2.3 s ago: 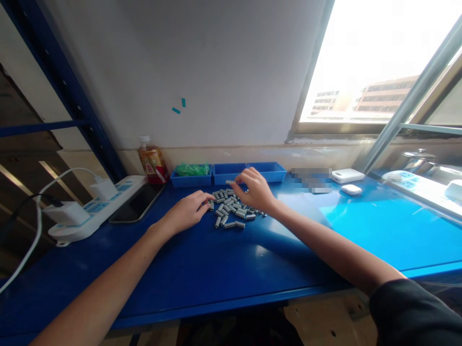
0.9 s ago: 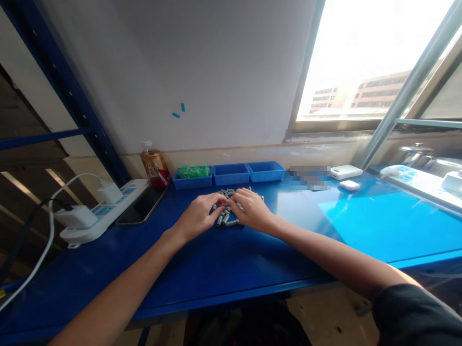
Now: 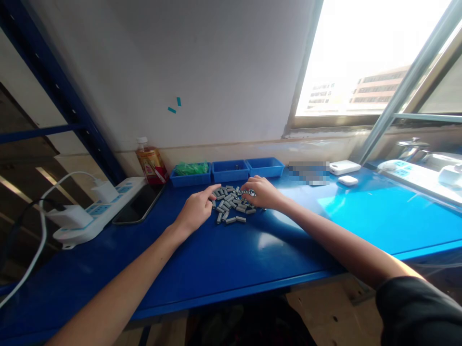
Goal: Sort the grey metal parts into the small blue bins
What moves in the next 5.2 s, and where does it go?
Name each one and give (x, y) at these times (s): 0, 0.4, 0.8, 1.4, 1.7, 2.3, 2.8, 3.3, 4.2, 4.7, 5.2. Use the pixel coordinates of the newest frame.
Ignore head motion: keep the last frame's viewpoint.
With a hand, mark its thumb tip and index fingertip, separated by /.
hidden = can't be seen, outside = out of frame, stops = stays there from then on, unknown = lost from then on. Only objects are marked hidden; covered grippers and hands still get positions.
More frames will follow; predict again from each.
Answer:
grey metal cylinder: hidden hidden hidden hidden hidden hidden hidden hidden hidden (212, 194) (222, 192)
left hand: (209, 200)/(221, 186) (231, 208)/(228, 196) (228, 203)/(228, 202) (227, 204)/(228, 200) (226, 207)/(226, 204) (225, 201)/(223, 194) (223, 198)/(222, 200) (220, 200)/(220, 199) (214, 196)/(214, 197) (213, 195)/(213, 196) (223, 197)/(223, 193)
right hand: (245, 196)/(243, 194) (232, 192)/(235, 196) (228, 202)/(227, 200) (246, 173)/(248, 174) (252, 183)/(246, 180) (224, 192)/(229, 206) (225, 201)/(223, 199) (260, 167)/(256, 158) (237, 192)/(231, 193) (237, 187)/(235, 190) (223, 192)/(228, 202)

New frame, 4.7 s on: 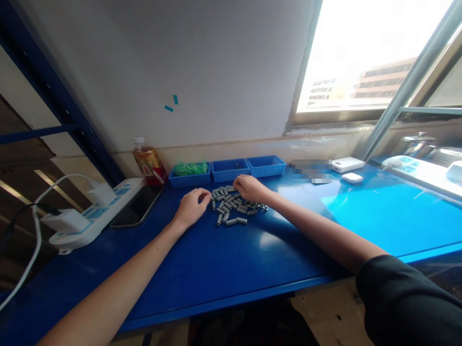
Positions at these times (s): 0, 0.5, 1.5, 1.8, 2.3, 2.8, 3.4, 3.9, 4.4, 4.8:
grey metal cylinder: (212, 195) (222, 193) hidden hidden hidden hidden hidden hidden hidden hidden
left hand: (213, 196)/(213, 196) (223, 198)/(223, 194) (229, 208)/(231, 207) (229, 208)/(231, 206) (225, 202)/(223, 199) (225, 200)/(226, 196) (217, 203)/(222, 199) (224, 203)/(223, 195) (226, 205)/(226, 197) (225, 203)/(225, 199)
right hand: (238, 187)/(235, 190) (223, 193)/(228, 203) (248, 184)/(247, 182) (242, 188)/(242, 191) (227, 200)/(223, 199) (229, 203)/(220, 200) (249, 166)/(251, 163) (253, 185)/(248, 186) (237, 194)/(234, 192) (226, 201)/(225, 200)

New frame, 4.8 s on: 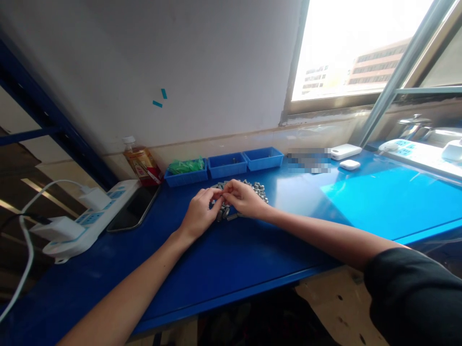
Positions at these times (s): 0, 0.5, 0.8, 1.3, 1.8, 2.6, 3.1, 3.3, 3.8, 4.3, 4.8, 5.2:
grey metal cylinder: hidden hidden hidden hidden hidden hidden hidden hidden hidden (226, 201) (223, 191) (226, 195)
left hand: (223, 198)/(224, 194) (220, 194)/(223, 192) (220, 199)/(221, 198) (221, 201)/(222, 201) (229, 206)/(234, 198) (225, 196)/(227, 198) (226, 202)/(224, 196) (226, 203)/(224, 199) (226, 204)/(225, 200) (232, 206)/(232, 207) (224, 197)/(224, 193) (225, 200)/(226, 203)
right hand: (225, 197)/(224, 195) (226, 188)/(224, 187) (254, 154)/(255, 148) (245, 182)/(241, 182) (236, 203)/(230, 194) (229, 200)/(226, 197) (252, 164)/(253, 159) (260, 184)/(255, 184) (262, 183)/(257, 184) (232, 201)/(225, 204) (230, 194)/(225, 194) (232, 193)/(231, 192)

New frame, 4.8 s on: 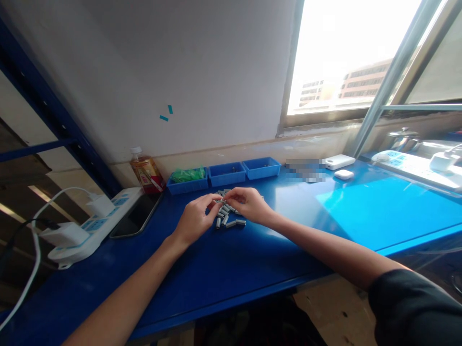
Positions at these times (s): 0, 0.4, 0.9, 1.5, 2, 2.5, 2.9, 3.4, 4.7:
grey metal cylinder: hidden hidden hidden (227, 204) (226, 205) (230, 193) hidden hidden hidden
left hand: (223, 205)/(223, 201) (224, 207)/(225, 211) (208, 211)/(222, 206) (229, 209)/(227, 202) (228, 209)/(229, 210) (224, 211)/(224, 218) (220, 215)/(213, 229) (228, 210)/(225, 223) (227, 208)/(228, 205)
right hand: (229, 202)/(224, 201) (231, 200)/(230, 200) (254, 190)/(250, 189) (237, 198)/(231, 199) (232, 208)/(224, 206) (234, 190)/(238, 193) (252, 181)/(252, 177) (252, 199)/(248, 201) (229, 203)/(230, 202)

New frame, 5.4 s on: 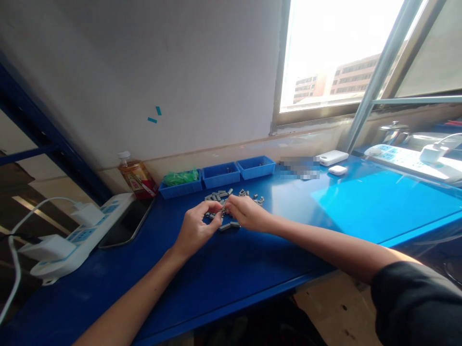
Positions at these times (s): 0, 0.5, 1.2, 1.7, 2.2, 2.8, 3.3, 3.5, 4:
left hand: (220, 213)/(221, 210) (221, 207)/(227, 208) (206, 214)/(219, 214) (225, 217)/(226, 210) (226, 217)/(223, 213) (223, 216)/(222, 213) (225, 219)/(228, 219) (225, 217)/(227, 222) (225, 219)/(227, 211)
right hand: (225, 206)/(228, 215) (225, 210)/(224, 212) (261, 194)/(256, 192) (238, 198)/(239, 198) (223, 215)/(227, 215) (231, 212)/(232, 210) (228, 223)/(224, 218) (230, 219)/(225, 220) (229, 214)/(232, 218)

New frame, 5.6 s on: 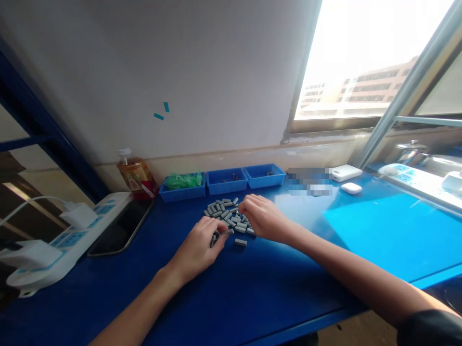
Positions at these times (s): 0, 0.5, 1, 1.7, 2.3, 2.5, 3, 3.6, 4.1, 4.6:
grey metal cylinder: (229, 232) (229, 232) (228, 229) (230, 230) (233, 190) (234, 180) stops
grey metal cylinder: hidden hidden hidden hidden hidden hidden hidden (212, 235) (228, 239) (226, 227)
left hand: (227, 234)/(228, 233) (224, 230)/(230, 236) (225, 232)/(228, 231) (226, 232)/(228, 228) (226, 233)/(228, 225) (228, 236)/(231, 228) (210, 226)/(213, 226) (212, 238)/(209, 239) (226, 238)/(226, 241) (221, 231)/(224, 223)
right hand: (248, 212)/(242, 215) (228, 233)/(228, 230) (230, 233)/(229, 226) (231, 233)/(230, 228) (233, 179)/(236, 169) (237, 192)/(238, 180) (239, 217)/(236, 210) (235, 238)/(231, 227) (227, 242)/(228, 238) (228, 235)/(228, 225)

